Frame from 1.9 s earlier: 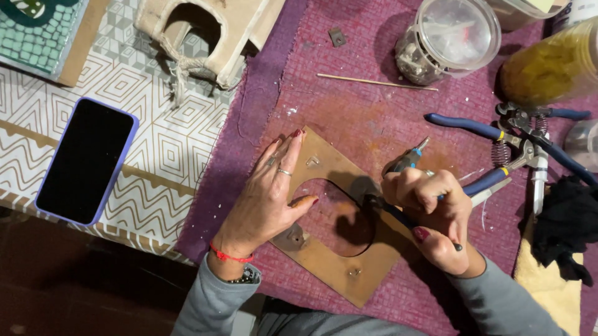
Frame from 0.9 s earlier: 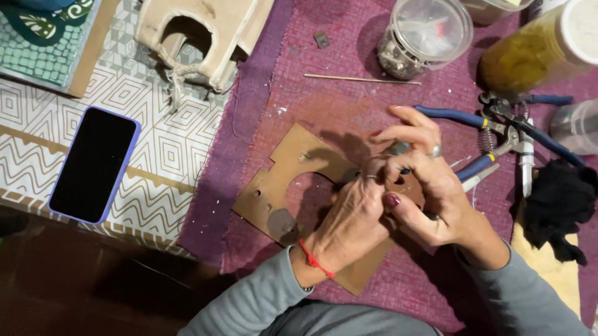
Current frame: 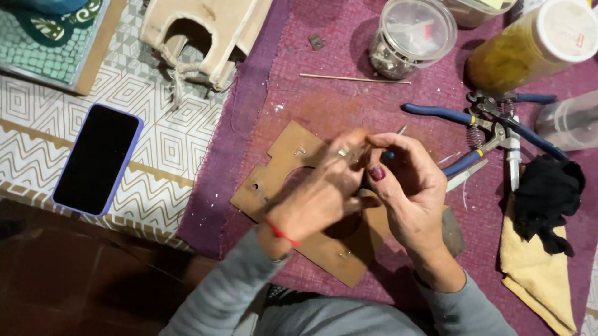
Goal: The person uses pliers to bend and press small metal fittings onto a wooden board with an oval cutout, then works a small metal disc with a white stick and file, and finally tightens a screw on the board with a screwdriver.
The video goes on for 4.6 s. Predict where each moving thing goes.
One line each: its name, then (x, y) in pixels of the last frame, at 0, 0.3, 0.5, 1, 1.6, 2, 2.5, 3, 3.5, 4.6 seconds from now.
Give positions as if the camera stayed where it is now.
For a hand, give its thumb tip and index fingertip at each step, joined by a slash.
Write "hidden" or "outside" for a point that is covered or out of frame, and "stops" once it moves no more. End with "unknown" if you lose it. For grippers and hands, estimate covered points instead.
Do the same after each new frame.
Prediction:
small blue-handled pliers: (378, 182) (372, 182) (365, 181) (360, 180) (358, 182) (356, 181) (354, 179) (356, 179) (371, 180) (384, 192)
left hand: (384, 200)/(384, 157) (285, 148)/(289, 115) (290, 155)/(291, 123) (293, 157)/(290, 122) (294, 156)/(289, 120) (291, 157)/(288, 119) (292, 157)/(288, 117) (292, 155)/(288, 118) (295, 157)/(290, 121) (303, 167)/(295, 124)
right hand: (372, 171)/(374, 140) (384, 168)/(383, 164) (392, 157)/(379, 163) (395, 156)/(378, 170) (385, 166)/(375, 180) (385, 168)/(373, 178) (380, 170)/(376, 184) (380, 169)/(379, 184) (384, 181)/(368, 185) (425, 199)/(452, 176)

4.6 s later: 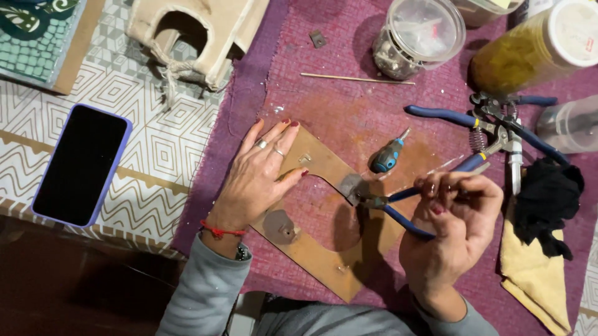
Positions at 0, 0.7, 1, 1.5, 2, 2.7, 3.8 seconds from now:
small blue-handled pliers: (392, 203) (373, 199) (370, 196) (364, 193) (363, 194) (362, 193) (367, 191)
right hand: (436, 211)/(466, 188) (398, 203)/(438, 173) (399, 188)/(424, 164) (395, 186)/(418, 169) (394, 191)/(414, 176) (393, 203)/(412, 189) (394, 207)/(405, 191)

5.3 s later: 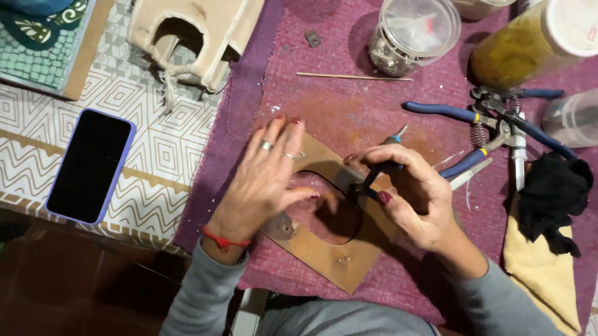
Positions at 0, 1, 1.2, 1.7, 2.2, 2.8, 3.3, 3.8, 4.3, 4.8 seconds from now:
small blue-handled pliers: (372, 186) (383, 190) (379, 190) (370, 193) (361, 190) (368, 193) (358, 191) stops
left hand: (319, 192)/(297, 127) (374, 203)/(384, 157) (379, 208)/(380, 172) (295, 180)/(289, 145) (290, 182)/(293, 150) stops
right hand: (384, 198)/(370, 159) (416, 225)/(407, 154) (395, 200)/(394, 168) (407, 193)/(393, 166) (407, 177)/(386, 174) (460, 229)/(401, 175) (394, 172)/(384, 173) (408, 177)/(388, 171) (404, 181)/(383, 176) (397, 185)/(385, 179)

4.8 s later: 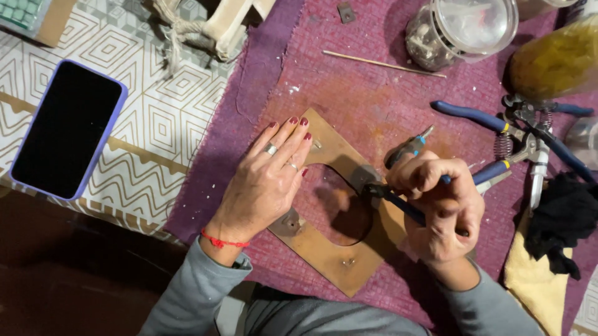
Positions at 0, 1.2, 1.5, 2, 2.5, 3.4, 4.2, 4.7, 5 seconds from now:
brown board with oval cutout: (330, 203) (330, 204) (329, 204) (329, 204) (328, 204) (334, 204) (336, 211) (340, 220) (345, 230)
small blue-handled pliers: (394, 197) (392, 197) (393, 198) (393, 197) (397, 199) (426, 206) (427, 251) (442, 263) (413, 260)
left hand: (302, 171)/(311, 137) (301, 172)/(310, 138) (301, 170)/(310, 137) (300, 172)/(309, 137) (300, 172)/(310, 139) (299, 170)/(310, 138) (314, 254)/(338, 237) (319, 267)/(339, 243) (336, 285)/(355, 255)
right hand: (449, 203)/(423, 188) (447, 196)/(420, 187) (425, 204)/(423, 193) (461, 200)/(423, 190) (437, 202)/(407, 206) (474, 222)/(414, 200) (460, 293)/(490, 278) (485, 305)/(510, 291) (420, 326)/(442, 327)

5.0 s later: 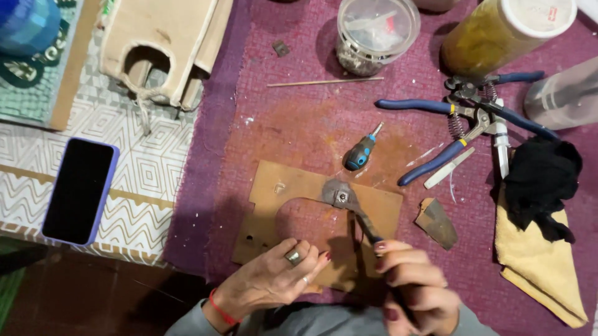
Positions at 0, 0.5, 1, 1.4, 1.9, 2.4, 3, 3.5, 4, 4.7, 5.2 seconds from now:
brown board with oval cutout: (316, 229) (319, 230) (311, 225) (311, 223) (310, 223) (313, 225) (326, 246) (303, 190) (297, 185) (290, 195) (290, 197)
small blue-handled pliers: (376, 245) (356, 241) (356, 230) (350, 223) (352, 211) (439, 224) (466, 235) (447, 238) (439, 229) (364, 150) (407, 169)
stubby blue and black screwdriver: (361, 151) (361, 151) (361, 151) (361, 151) (361, 151) (361, 151) (361, 151) (361, 151) (361, 151) (369, 135) (363, 133)
left hand: (316, 282)/(327, 250) (302, 255)/(284, 210) (294, 211)/(274, 169) (287, 207)/(278, 170) (286, 208)/(277, 169) (307, 287)/(320, 251) (324, 276)/(333, 252) (233, 181)/(257, 184) (237, 177)/(260, 180) (250, 188)/(259, 185) (256, 194)/(261, 186)
right hand: (389, 307)/(413, 305) (343, 298)/(378, 311) (371, 284)/(403, 273) (366, 270)/(389, 266) (395, 234)/(410, 219) (493, 259)/(520, 243) (525, 235)/(535, 228) (485, 233)/(495, 223) (476, 226)/(500, 199) (361, 173)/(349, 147) (421, 159)/(440, 105)

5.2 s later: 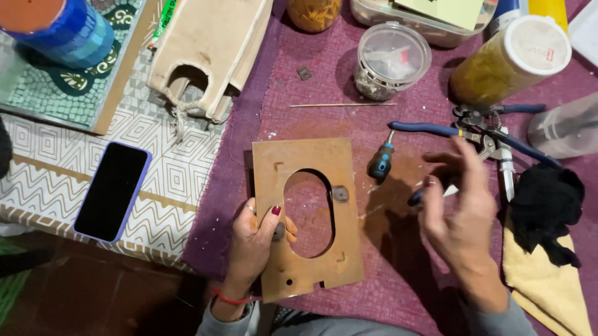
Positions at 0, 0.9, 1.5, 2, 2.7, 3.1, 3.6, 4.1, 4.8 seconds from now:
small blue-handled pliers: (420, 194) (370, 206) (366, 201) (358, 199) (348, 200) (347, 197) (351, 187) (350, 199) (349, 192)
left hand: (278, 212)/(282, 204) (297, 215)/(258, 226) (277, 187)/(269, 177) (291, 192)/(284, 170) (313, 207)/(284, 169) (305, 199)/(285, 169) stops
right hand: (433, 186)/(451, 139) (397, 215)/(412, 180) (393, 209)/(407, 169) (371, 187)/(379, 177) (372, 184)/(367, 197) (358, 206)/(364, 215) (364, 188)/(363, 205) (388, 187)/(382, 194) (348, 197)/(345, 217)

